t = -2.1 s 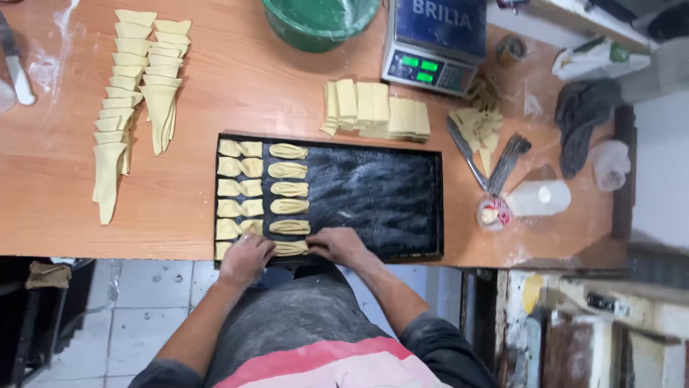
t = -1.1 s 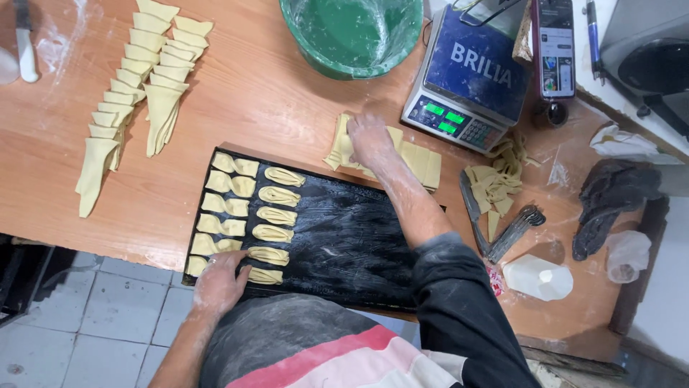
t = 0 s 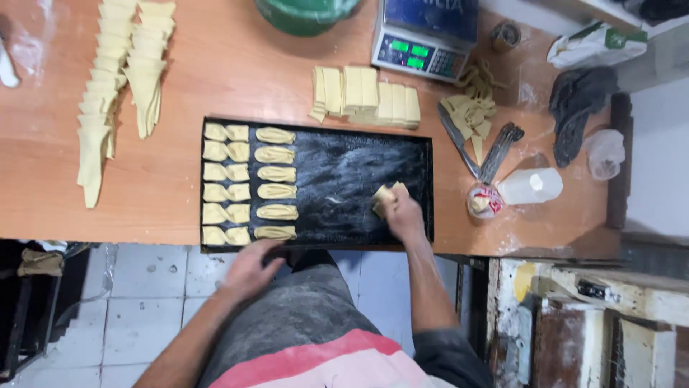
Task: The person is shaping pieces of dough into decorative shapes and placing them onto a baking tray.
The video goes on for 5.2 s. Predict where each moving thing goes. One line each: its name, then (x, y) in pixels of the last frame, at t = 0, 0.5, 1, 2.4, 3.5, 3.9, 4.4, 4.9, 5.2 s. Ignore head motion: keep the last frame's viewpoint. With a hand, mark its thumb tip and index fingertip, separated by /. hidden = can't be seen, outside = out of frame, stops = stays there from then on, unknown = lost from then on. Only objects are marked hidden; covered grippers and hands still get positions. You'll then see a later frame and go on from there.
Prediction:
pale dough strip: (388, 197) (351, 227) (341, 218) (321, 157) (324, 148) (323, 148) (318, 144) stops
pale dough strip: hidden (393, 206) (393, 206) (393, 206) (393, 206) (393, 206) (389, 214) (358, 215) (334, 206)
left hand: (281, 262)/(280, 243) (350, 246)/(346, 242) (328, 223)/(329, 217) (314, 160)/(307, 158) (304, 177)/(316, 158) (302, 175)/(313, 157) (341, 231)/(351, 220) (352, 228)/(351, 225) (325, 204)/(329, 198)
right hand: (387, 201)/(391, 195) (351, 240)/(350, 223) (341, 238)/(343, 219) (323, 160)/(328, 158) (334, 164)/(330, 152) (340, 168)/(334, 157) (394, 211)/(408, 209) (359, 226)/(361, 211) (336, 223)/(337, 210)

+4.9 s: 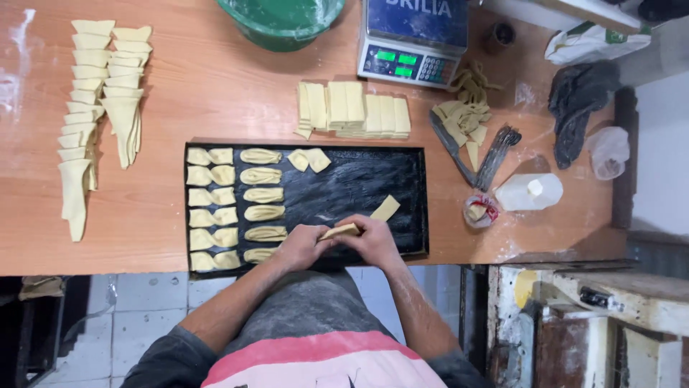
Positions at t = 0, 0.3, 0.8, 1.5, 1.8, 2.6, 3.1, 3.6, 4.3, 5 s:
pale dough strip: (340, 231) (318, 221) (301, 172) (300, 170) (300, 180) (305, 172) stops
pale dough strip: (385, 209) (385, 209) (385, 209) (385, 209) (385, 209) (328, 228) (308, 208) (304, 193) (301, 197) (308, 190)
left hand: (333, 244)/(334, 240) (307, 219)/(313, 211) (294, 172)/(287, 168) (280, 197)/(295, 181) (283, 203)/(294, 185) (316, 246)/(316, 250) (301, 210)/(298, 205) (297, 193)/(287, 190) (281, 226)/(298, 206) (253, 236)/(259, 221)
right hand: (338, 244)/(340, 228) (317, 240)/(319, 225) (309, 170)/(314, 164) (311, 185)/(305, 172) (336, 193)/(329, 178) (320, 235)/(326, 224) (316, 216)/(320, 209) (305, 194)/(313, 189) (314, 202)/(314, 197) (298, 118)/(291, 86)

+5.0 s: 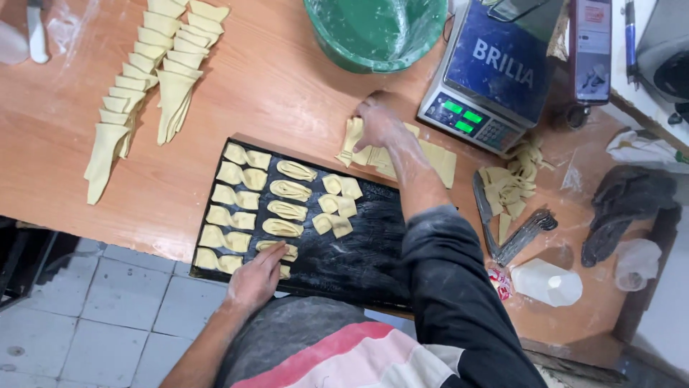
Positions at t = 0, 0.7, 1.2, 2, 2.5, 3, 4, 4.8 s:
pale dough strip: hidden hidden (440, 307) (356, 282) (352, 256) stops
pale dough strip: hidden hidden (448, 280) (448, 280) (448, 280) (448, 280) (440, 281) (344, 293)
pale dough strip: hidden (425, 296) (433, 305) (449, 323) stops
left hand: (277, 266)/(287, 252) (303, 279)/(312, 265) (384, 327)/(387, 290) (340, 278)/(337, 267) (338, 247)/(330, 241) (313, 270)/(332, 256) (339, 314)/(353, 293) (334, 287)/(334, 276)
right hand: (355, 154)/(358, 119) (431, 275)/(447, 254) (417, 312)/(420, 290) (353, 292)/(352, 285) (347, 261)/(350, 255) (354, 277)/(352, 262) (438, 281)/(442, 276) (349, 302)/(350, 293)

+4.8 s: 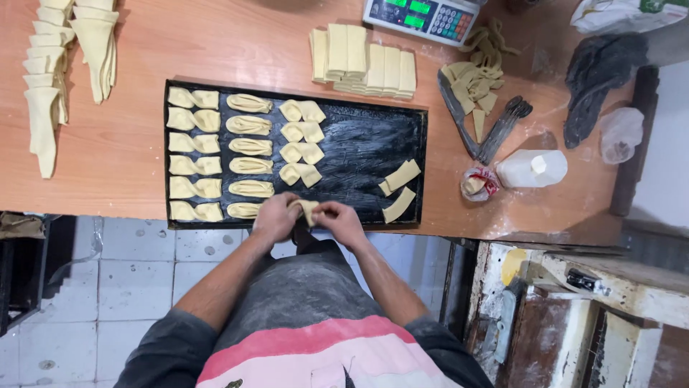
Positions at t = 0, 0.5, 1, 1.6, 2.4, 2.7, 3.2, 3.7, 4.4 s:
pale dough strip: (305, 209) (300, 189) (300, 184) (300, 186) (305, 190) stops
pale dough strip: (402, 176) (402, 176) (402, 176) (402, 176) (396, 176) (344, 215) (322, 225) (307, 209) (305, 205)
left hand: (299, 210)/(300, 202) (292, 188)/(284, 187) (291, 185)/(286, 183) (277, 203)/(294, 188) (283, 238)/(291, 232) (332, 242)/(328, 201) (315, 236)/(318, 231) (304, 208)/(302, 202) (293, 211)/(288, 204)
right hand: (314, 219)/(315, 212) (306, 197)/(309, 190) (308, 193)/(310, 188) (308, 203)/(305, 190) (403, 183)/(408, 177) (356, 218)/(354, 207) (328, 217)/(330, 209) (312, 208)/(319, 198) (316, 208)/(319, 197)

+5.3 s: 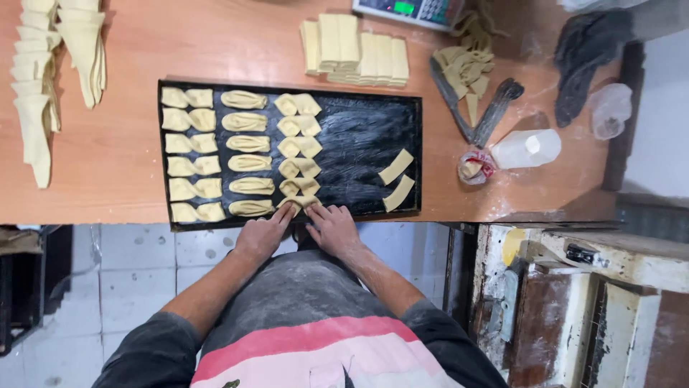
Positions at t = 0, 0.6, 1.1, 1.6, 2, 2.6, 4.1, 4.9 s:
pale dough strip: (396, 166) (386, 172) (355, 126) (345, 106) (340, 103) (334, 119) stops
pale dough strip: (398, 194) (398, 194) (398, 194) (398, 194) (398, 194) (398, 194) (340, 130) (334, 137)
left hand: (275, 231)/(293, 210) (337, 211)/(338, 197) (331, 130)/(329, 121) (329, 109)/(318, 100) (334, 117)/(335, 105) (335, 139)/(334, 128) (330, 134)/(325, 128) (335, 146)/(332, 141)
right hand: (308, 225)/(307, 211) (385, 174)/(392, 166) (382, 128)/(380, 118) (364, 107)/(373, 105) (344, 110)/(345, 100) (392, 152)/(388, 146) (353, 131)/(361, 123) (356, 79)/(362, 83)

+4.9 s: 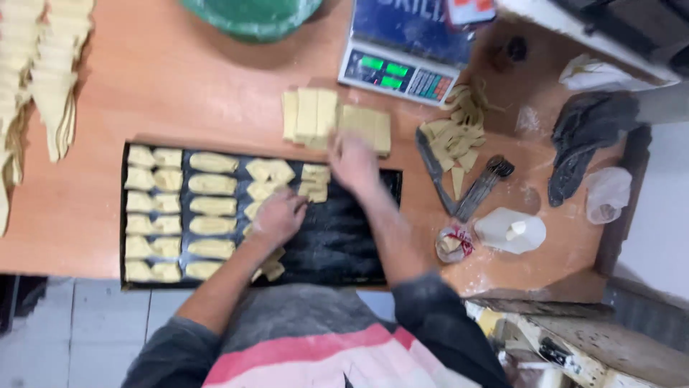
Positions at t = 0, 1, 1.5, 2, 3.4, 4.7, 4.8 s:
pale dough strip: hidden (362, 230) (325, 237) (308, 219) stops
pale dough strip: hidden hidden (372, 222) (372, 222) (362, 237) (310, 236) (306, 235)
left hand: (306, 208)/(304, 200) (298, 239)/(300, 232) (314, 236)/(312, 222) (286, 220)/(279, 209) (296, 264)/(300, 255) (291, 234)/(287, 228) (288, 232)/(283, 227)
right hand: (330, 148)/(337, 149) (360, 228)/(363, 207) (335, 236)/(336, 218) (327, 220)/(334, 211) (369, 225)/(374, 223) (329, 239)/(335, 228) (327, 238)/(333, 226)

